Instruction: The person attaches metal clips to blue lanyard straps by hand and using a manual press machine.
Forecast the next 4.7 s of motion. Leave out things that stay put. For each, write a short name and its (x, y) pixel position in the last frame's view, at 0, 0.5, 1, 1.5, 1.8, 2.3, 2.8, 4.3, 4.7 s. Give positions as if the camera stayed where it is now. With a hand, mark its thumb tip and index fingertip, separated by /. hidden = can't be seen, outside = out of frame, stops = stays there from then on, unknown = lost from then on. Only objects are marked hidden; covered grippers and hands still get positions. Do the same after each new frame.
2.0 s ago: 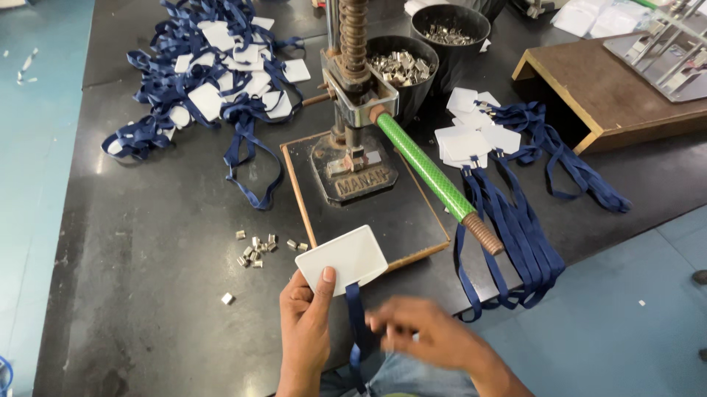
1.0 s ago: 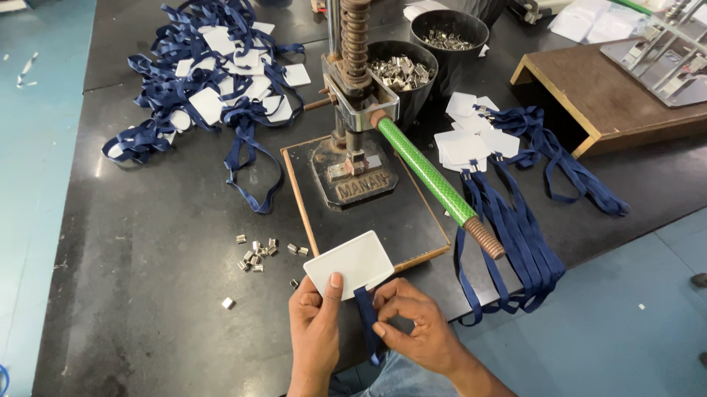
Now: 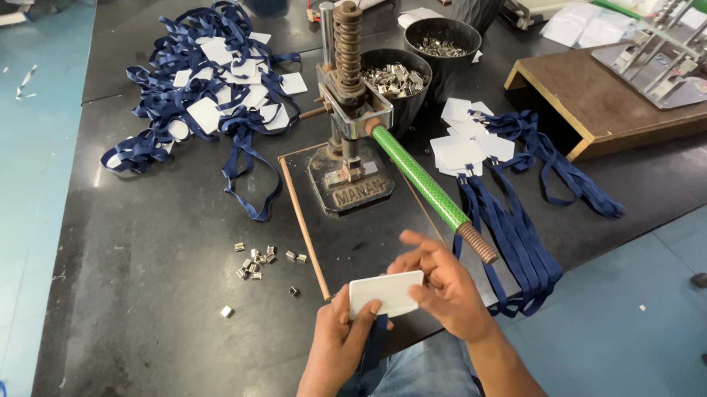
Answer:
white card with blue lanyard: (386, 296) (372, 287) (369, 333) (370, 337) (377, 328) (392, 339) (393, 339) (382, 255) (378, 255)
small metal crimp clip: (294, 291) (294, 291) (290, 289) (357, 261) (354, 262) (354, 262) (355, 262) (351, 256) hidden
left hand: (374, 301)/(376, 292) (362, 319)/(370, 323) (357, 358)/(357, 357) (357, 357)/(360, 357) (366, 348)/(368, 348) (378, 357)/(376, 360) (380, 354)/(377, 357) (361, 273)/(361, 282) (364, 269)/(363, 277)
right hand: (435, 289)/(414, 245) (390, 275)/(383, 258) (292, 297)/(277, 283) (356, 268)/(355, 256) (363, 276)/(352, 246) (353, 280)/(352, 248) (359, 273)/(354, 260) (375, 284)/(362, 260) (371, 279)/(370, 262)

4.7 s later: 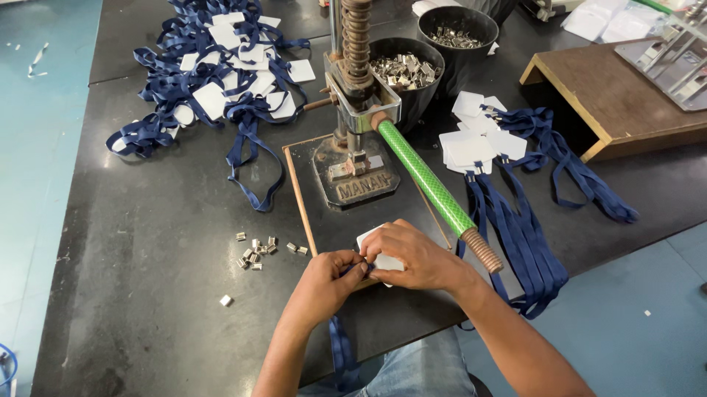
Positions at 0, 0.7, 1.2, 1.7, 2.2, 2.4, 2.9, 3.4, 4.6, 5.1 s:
white card with blue lanyard: (381, 253) (386, 254) (378, 246) (380, 254) (375, 245) (374, 247) (374, 251) (374, 251) (391, 303) (386, 291)
left hand: (366, 267)/(365, 274) (358, 265)/(361, 277) (351, 250)/(344, 245) (349, 258)/(344, 255) (344, 254)/(338, 252) (341, 257)/(335, 256) (340, 258)/(334, 257) (339, 257)/(334, 256) (377, 313)/(367, 309) (375, 306)/(362, 299)
right hand: (373, 277)/(373, 260) (370, 273)/(369, 266) (362, 257)/(366, 251) (360, 261)/(367, 258) (360, 255)/(360, 252) (359, 257)/(359, 254) (356, 260)/(357, 257) (356, 258)/(358, 254) (381, 305)/(403, 315) (388, 310)/(391, 302)

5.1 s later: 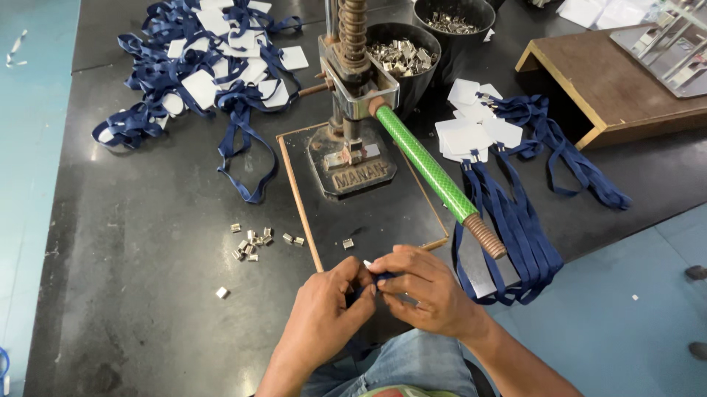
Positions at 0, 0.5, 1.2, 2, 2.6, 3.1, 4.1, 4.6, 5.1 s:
white card with blue lanyard: (383, 278) (384, 235) (374, 237) (363, 222) stops
left hand: (372, 293)/(359, 286) (375, 250)/(368, 255) (357, 256)/(351, 262) (336, 245)/(332, 242) (338, 262)/(340, 241) (335, 250)/(339, 235) (333, 240)/(334, 235) (333, 245)/(332, 239) (332, 241)/(328, 240)
right hand: (385, 296)/(388, 289) (379, 256)/(384, 251) (369, 264)/(373, 258) (352, 245)/(352, 241) (351, 248)/(352, 243) (350, 243)/(352, 239) (350, 243)/(347, 237) stops

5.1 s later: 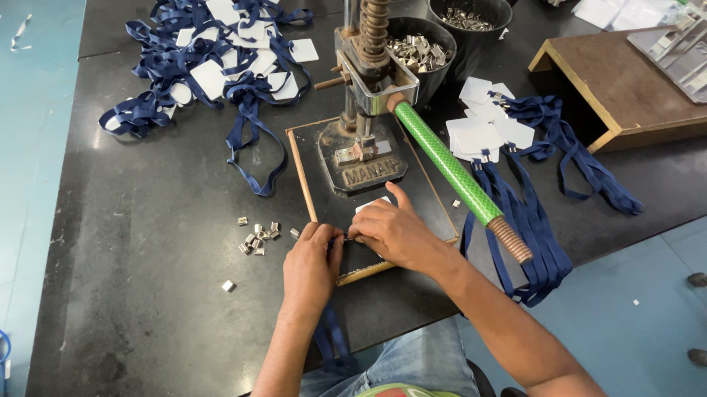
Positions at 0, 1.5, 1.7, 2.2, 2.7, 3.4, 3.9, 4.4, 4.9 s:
white card with blue lanyard: (374, 218) (374, 237) (371, 236) (375, 236) (381, 235) (399, 177) (385, 221) stops
small metal crimp clip: hidden hidden hidden (355, 237) (360, 209) (368, 171) (365, 190) (361, 207) (358, 225)
left hand: (341, 238)/(337, 237) (339, 240)/(330, 235) (338, 237)/(336, 231) (348, 239)/(347, 244) (348, 239)/(342, 239) (362, 172)/(355, 173) (352, 228)/(346, 227) stops
right hand: (359, 240)/(355, 237) (349, 245)/(348, 232) (348, 247)/(346, 233) (360, 257)/(352, 229) (358, 247)/(354, 230) (412, 161)/(409, 153) (360, 239)/(359, 223) (359, 233)/(360, 223) (382, 242)/(390, 204)

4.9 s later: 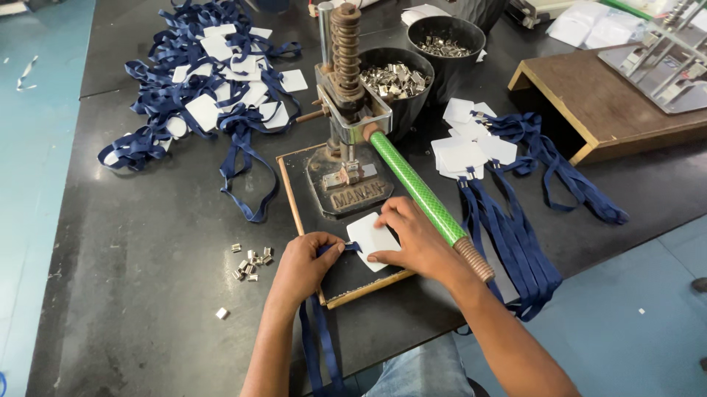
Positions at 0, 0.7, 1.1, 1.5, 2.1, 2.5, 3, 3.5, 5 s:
white card with blue lanyard: (372, 241) (391, 195) (387, 170) (381, 167) (380, 169) (384, 174) (379, 169) (379, 171) (473, 145)
small metal crimp clip: (348, 247) hidden hidden hidden hidden hidden hidden hidden (482, 167)
press lever with green grip: (418, 189) (418, 189) (418, 189) (418, 189) (403, 197) (400, 210) (405, 199) (416, 176) (417, 180)
left hand: (340, 247)/(339, 248) (346, 205)/(344, 201) (347, 174)/(340, 180) (345, 172)/(339, 179) (345, 171)/(339, 179) (339, 168)/(336, 175) (336, 163)/(333, 167) (345, 171)/(341, 176) outside/(443, 358)
right hand: (373, 262)/(379, 225) (394, 205)/(395, 204) (394, 171)/(395, 167) (385, 168)/(395, 152) (491, 303)/(447, 284) (424, 300)/(430, 301) (431, 289)/(444, 295) (466, 255)/(450, 241) (507, 147)/(494, 134)

